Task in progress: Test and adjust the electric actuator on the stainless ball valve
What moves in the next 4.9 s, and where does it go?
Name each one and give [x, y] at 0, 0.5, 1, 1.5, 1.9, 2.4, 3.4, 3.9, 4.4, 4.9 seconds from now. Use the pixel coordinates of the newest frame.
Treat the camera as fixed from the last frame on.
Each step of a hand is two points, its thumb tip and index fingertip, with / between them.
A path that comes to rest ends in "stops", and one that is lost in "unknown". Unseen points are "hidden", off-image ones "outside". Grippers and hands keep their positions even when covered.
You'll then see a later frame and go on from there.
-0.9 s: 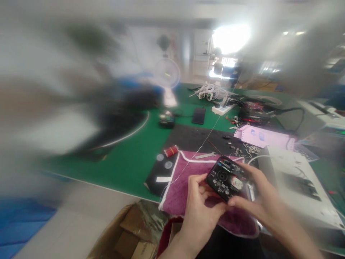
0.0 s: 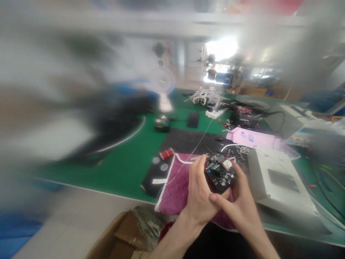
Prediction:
small round translucent plastic cap: [164, 167] [164, 167] [164, 167] [177, 176] [192, 185] [221, 196] [207, 188] hidden hidden hidden
left hand: [227, 186]/[204, 155] [225, 190]/[211, 165] [214, 185]/[206, 164] [165, 168]/[168, 165] [190, 185]/[191, 183] [218, 198]/[222, 195] [203, 186]/[206, 184] [208, 194]/[210, 181] [234, 204]/[206, 178] [231, 197]/[207, 178]
right hand: [212, 191]/[232, 161] [225, 192]/[229, 164] [227, 168]/[228, 162] [228, 167]/[228, 162] [228, 167]/[228, 162] [229, 168]/[228, 163] stops

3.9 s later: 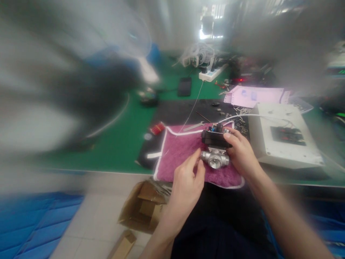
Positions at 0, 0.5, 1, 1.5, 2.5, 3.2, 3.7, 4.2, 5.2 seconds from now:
left hand: [202, 162]/[204, 149] [229, 168]/[198, 147] [226, 161]/[199, 147] [223, 162]/[203, 148] [227, 170]/[204, 148] [218, 173]/[199, 157] [223, 161]/[203, 155] [222, 162]/[204, 153] [218, 163]/[207, 149]

